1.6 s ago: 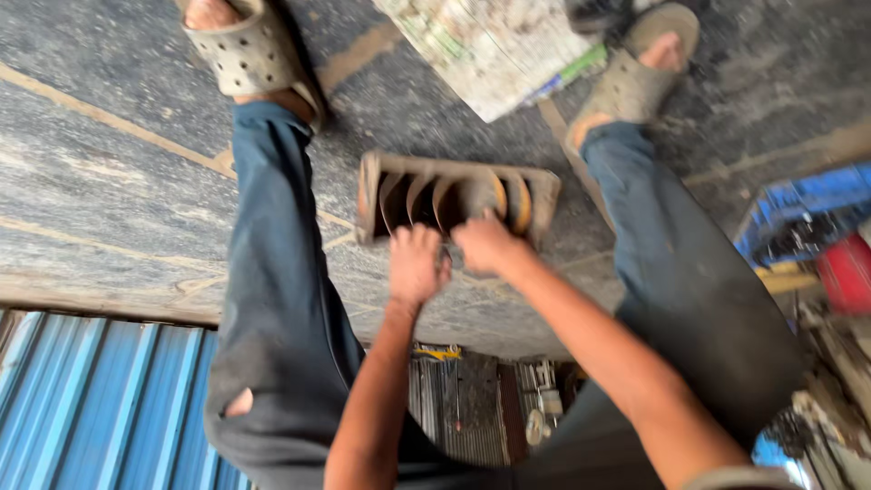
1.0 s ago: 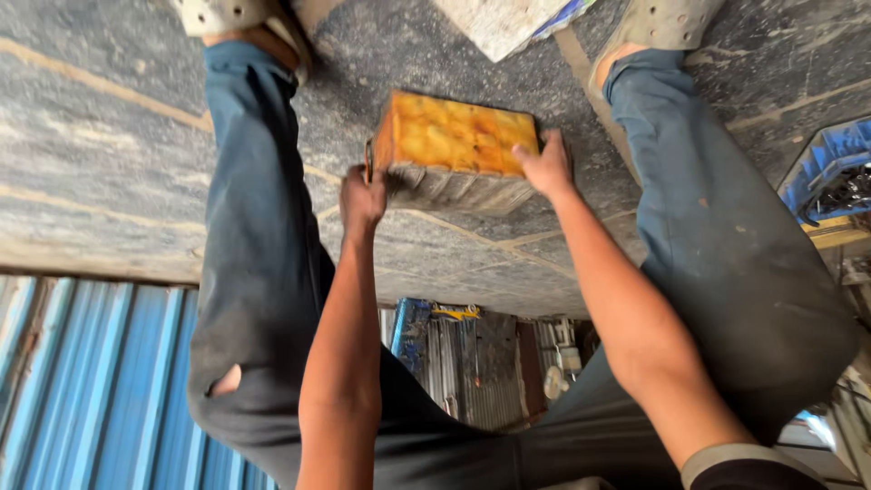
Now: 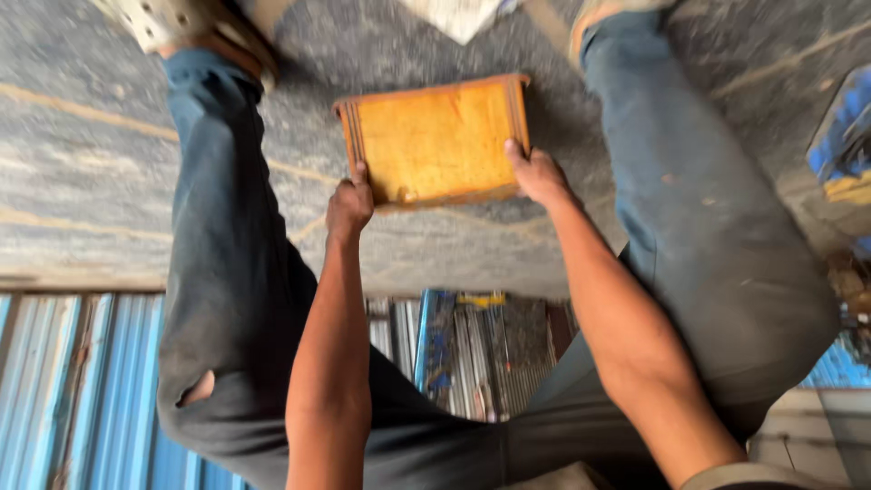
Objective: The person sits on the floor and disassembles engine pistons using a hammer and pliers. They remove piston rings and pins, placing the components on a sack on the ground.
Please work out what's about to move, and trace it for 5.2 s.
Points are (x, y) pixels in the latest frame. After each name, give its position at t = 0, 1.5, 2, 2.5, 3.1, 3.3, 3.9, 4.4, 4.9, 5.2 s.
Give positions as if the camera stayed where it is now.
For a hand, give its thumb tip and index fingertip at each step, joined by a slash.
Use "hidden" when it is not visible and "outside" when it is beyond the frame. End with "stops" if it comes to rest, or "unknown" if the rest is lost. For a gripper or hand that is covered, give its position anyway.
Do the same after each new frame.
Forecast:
low orange wooden stool: (433, 143) (457, 216) stops
grey cloth rag: hidden hidden hidden hidden hidden hidden outside outside (420, 195) (414, 104)
left hand: (360, 171)/(356, 192) (447, 177)/(404, 122) (505, 224)/(491, 185) (388, 169)/(345, 109) outside outside outside (148, 239)/(41, 167) (333, 273)/(332, 219) (400, 20)/outside

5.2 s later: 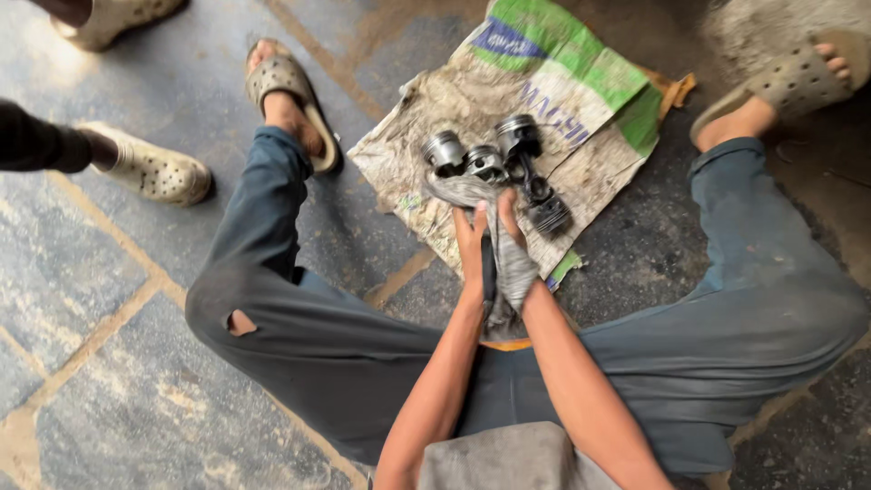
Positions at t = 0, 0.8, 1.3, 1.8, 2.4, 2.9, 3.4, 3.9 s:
grey cloth rag: (501, 252) (446, 219) (517, 237) (502, 223) (494, 256) (469, 238) hidden hidden
silver piston with connecting rod: (444, 154) (444, 154) (444, 154) (444, 154) (444, 154) (433, 188) (459, 230) (473, 236)
left hand: (501, 215)/(496, 209) (445, 218)/(448, 214) (519, 230)/(519, 231) (487, 225)/(504, 227) (444, 191)/(442, 194) (449, 185)/(457, 196) (465, 213)/(481, 219) (467, 217)/(481, 226)
right hand: (507, 193)/(483, 194) (455, 261)/(460, 251) (528, 215)/(503, 218) (493, 252)/(493, 235) (509, 234)/(517, 257) (500, 224)/(505, 220) (477, 221)/(482, 215) (480, 221)/(479, 211)

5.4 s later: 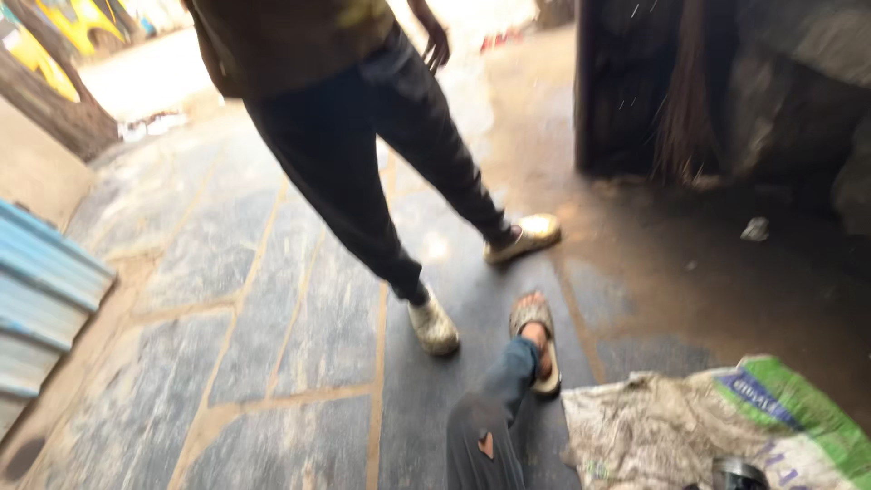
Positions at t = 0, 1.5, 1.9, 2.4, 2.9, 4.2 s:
left hand: (566, 380)/(584, 401) (620, 450)/(643, 473) (621, 452)/(644, 477) stops
right hand: (631, 458)/(647, 460) outside/(673, 487) outside outside outside outside

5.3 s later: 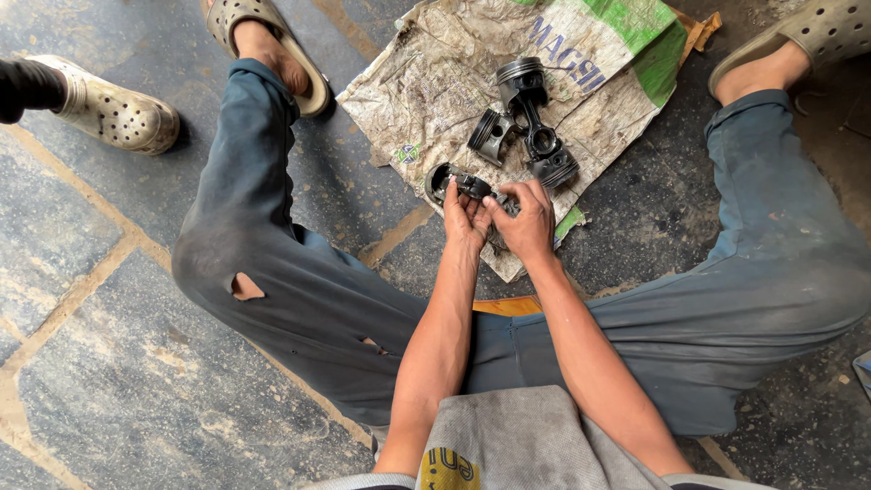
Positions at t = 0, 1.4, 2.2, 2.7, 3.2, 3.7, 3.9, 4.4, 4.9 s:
silver piston with connecting rod: (455, 184) (458, 187) (461, 185) (449, 195) (444, 201) (454, 194) stops
right hand: (489, 205)/(498, 189) (484, 199)/(486, 188) (486, 195)/(488, 179) (470, 197)/(475, 184) (467, 200)/(474, 189) (477, 198)/(484, 189) (474, 196)/(487, 191) (484, 204)/(477, 184) (477, 206)/(471, 191)

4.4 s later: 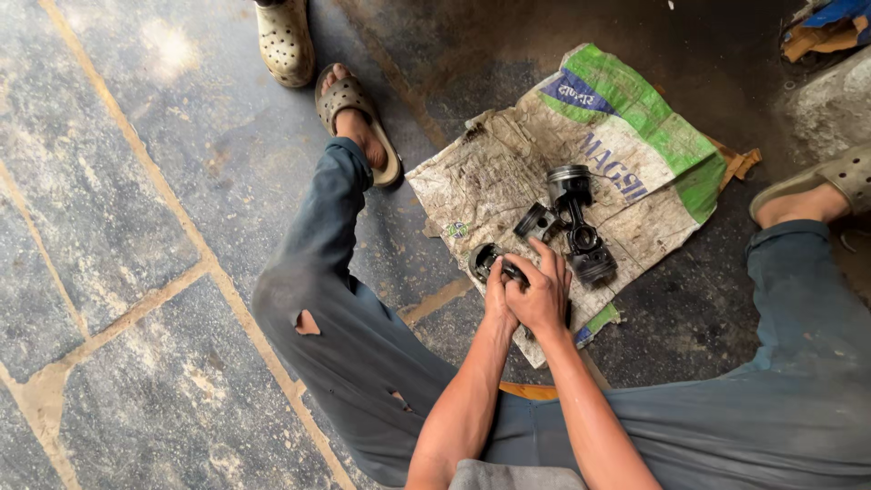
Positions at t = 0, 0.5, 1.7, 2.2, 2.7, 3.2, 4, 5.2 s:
right hand: (519, 281)/(515, 261) (512, 281)/(509, 267) (510, 271)/(522, 263) (511, 273)/(523, 267) (519, 271)/(530, 265) (527, 270)/(536, 263) (521, 277)/(518, 267) (520, 274)/(530, 262)

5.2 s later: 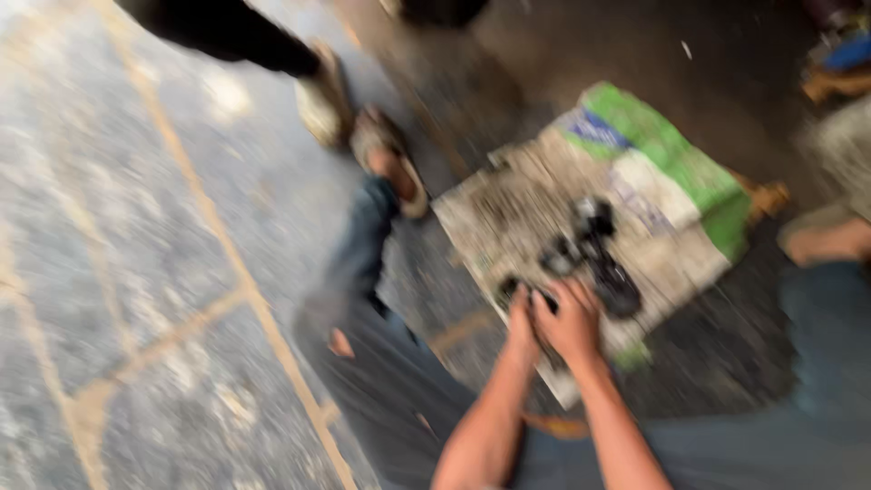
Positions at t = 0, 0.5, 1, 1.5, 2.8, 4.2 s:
silver piston with connecting rod: (519, 293) (520, 306) (517, 301) (520, 295) (534, 294) (544, 294)
left hand: (525, 300)/(548, 303) (526, 300)/(539, 312) (524, 294)/(540, 305) (529, 289)/(544, 298) (547, 288)/(567, 295) (560, 284)/(579, 293)
right hand: (542, 311)/(552, 300) (542, 310)/(546, 301) (540, 310)/(542, 299) (548, 307)/(541, 293) (556, 293)/(569, 288) (588, 307)/(585, 291)

